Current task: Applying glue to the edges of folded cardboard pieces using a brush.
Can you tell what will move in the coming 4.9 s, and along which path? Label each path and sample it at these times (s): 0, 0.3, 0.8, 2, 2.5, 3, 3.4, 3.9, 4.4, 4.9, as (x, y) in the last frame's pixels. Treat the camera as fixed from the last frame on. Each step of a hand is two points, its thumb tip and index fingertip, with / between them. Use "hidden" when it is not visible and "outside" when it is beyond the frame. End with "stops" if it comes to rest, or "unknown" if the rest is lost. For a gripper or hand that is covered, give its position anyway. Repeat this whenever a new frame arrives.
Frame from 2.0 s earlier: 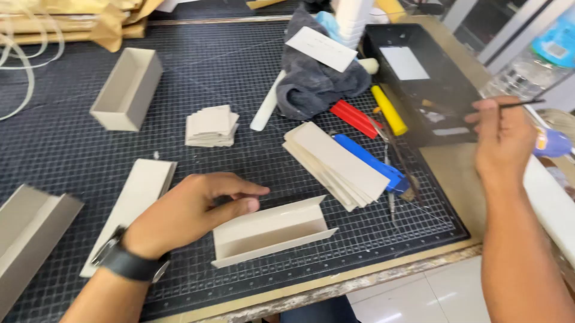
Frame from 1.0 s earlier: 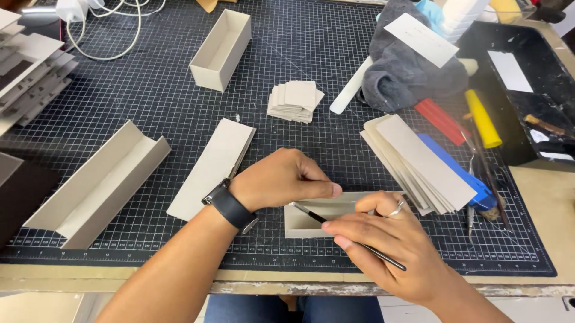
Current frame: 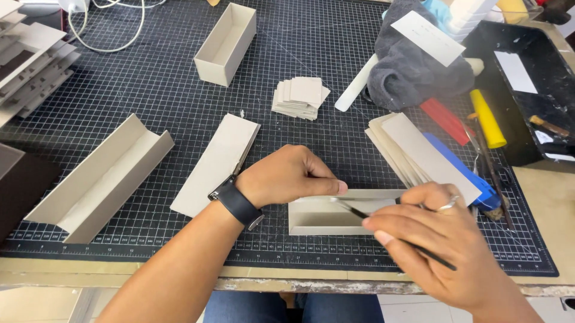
thin black-handled glue brush: (394, 234) (412, 230) (405, 221) (468, 224) outside outside (538, 248) (428, 239) (434, 234) (468, 236)
folded U-shaped cardboard piece: (341, 214) (344, 213) (345, 213) (351, 214) stops
left hand: (346, 188)/(317, 202) (345, 189)/(330, 202) (346, 188)/(337, 200) (347, 189)/(335, 201) (348, 192)/(332, 206) (348, 191)/(324, 205) (349, 191)/(308, 197) stops
right hand: (385, 231)/(368, 223) (404, 228)/(392, 221) (393, 215)/(387, 206) (454, 221)/(443, 210) outside outside (544, 255)/(521, 243) (415, 241)/(401, 225) (430, 236)/(410, 223) (461, 235)/(441, 224)

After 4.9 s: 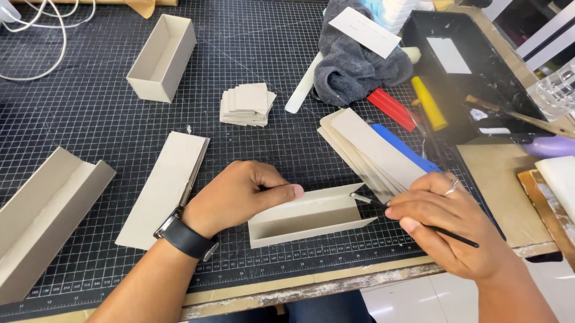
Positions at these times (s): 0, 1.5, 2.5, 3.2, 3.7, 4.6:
thin black-handled glue brush: (414, 221) (409, 220) (541, 161) (535, 114) (538, 167) (414, 222)
left hand: (301, 192)/(261, 204) (300, 192)/(269, 209) (300, 190)/(265, 208) (301, 193)/(272, 211) (305, 193)/(256, 199) (305, 192)/(258, 201)
right hand: (408, 220)/(390, 212) (403, 222)/(386, 214) (561, 172)/(540, 160) (536, 107)/(519, 112) (555, 165)/(543, 165) (407, 222)/(391, 216)

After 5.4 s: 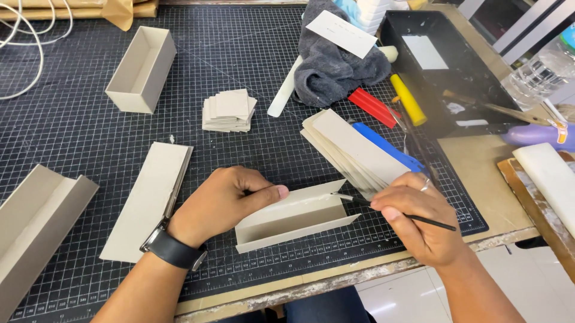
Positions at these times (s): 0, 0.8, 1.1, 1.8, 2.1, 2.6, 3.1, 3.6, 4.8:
thin black-handled glue brush: (394, 212) (366, 219) (359, 218) (336, 224) (337, 226) (336, 228) (307, 234) (289, 240) (359, 212)
folded U-shaped cardboard piece: (293, 218) (295, 217) (293, 218) (293, 217) (292, 218) (292, 218) (287, 220) (279, 221) (294, 216)
left hand: (288, 192)/(243, 208) (286, 192)/(256, 212) (286, 192)/(259, 213) (286, 192)/(262, 212) (285, 191)/(256, 212) (285, 191)/(252, 210) (284, 194)/(270, 210) (284, 190)/(262, 212) (285, 192)/(269, 209)
right hand: (387, 209)/(374, 206) (354, 216)/(342, 214) (347, 219)/(335, 212) (324, 224)/(316, 221) (328, 228)/(315, 223) (323, 235)/(310, 230) (295, 237)/(283, 230) (277, 243)/(266, 236) (347, 211)/(339, 208)

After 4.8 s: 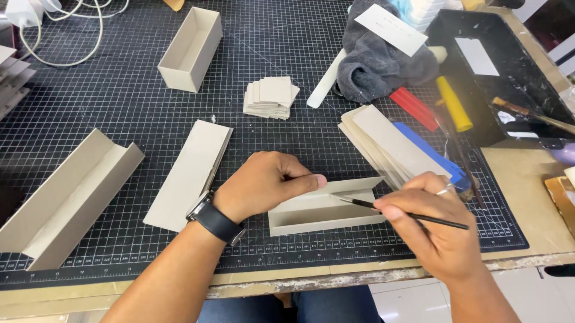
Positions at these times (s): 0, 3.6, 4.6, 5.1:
thin black-handled glue brush: (400, 211) (548, 150) stops
folded U-shaped cardboard piece: (325, 208) (320, 209) (318, 209) (303, 218)
left hand: (324, 182)/(304, 198) (357, 286)/(346, 304) (245, 180)/(261, 194) (247, 127)/(257, 151)
right hand: (389, 208)/(380, 204) outside (402, 230)/(404, 226) (378, 303)/(376, 310)

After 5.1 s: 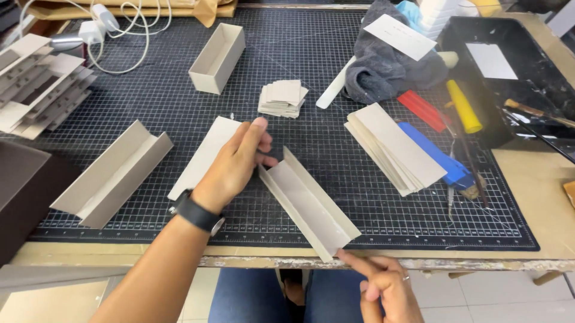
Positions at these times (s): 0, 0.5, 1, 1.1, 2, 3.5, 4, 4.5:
thin black-handled glue brush: (544, 139) (544, 139) (544, 139) (544, 139) (544, 139) (544, 139) outside outside
left hand: (260, 120)/(269, 143) (271, 91)/(293, 99) (306, 283)/(305, 284) (308, 283)/(304, 277) (269, 266)/(269, 252) (271, 251)/(275, 228) unknown
right hand: (376, 291)/(372, 295) (335, 316)/(346, 322) (299, 128)/(307, 134) (292, 131)/(304, 139) (351, 167)/(357, 173) (545, 172)/outside outside outside

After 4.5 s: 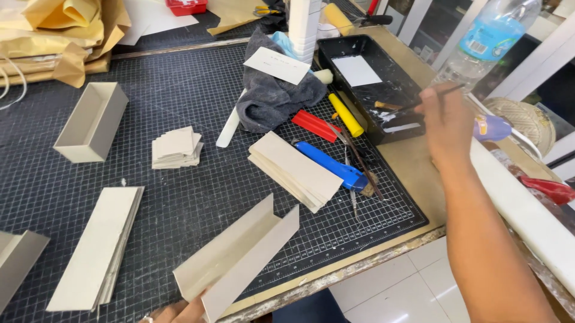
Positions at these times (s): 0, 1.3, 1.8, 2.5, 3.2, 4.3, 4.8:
thin black-handled glue brush: (424, 101) outside outside (310, 296) (326, 280) (327, 272) (410, 214)
right hand: (432, 90)/(423, 96) (338, 302)/(319, 298) (335, 301)/(315, 298) (357, 276)/(340, 272) (367, 265)/(352, 264) (364, 252)/(355, 256) (449, 202)/(441, 201)

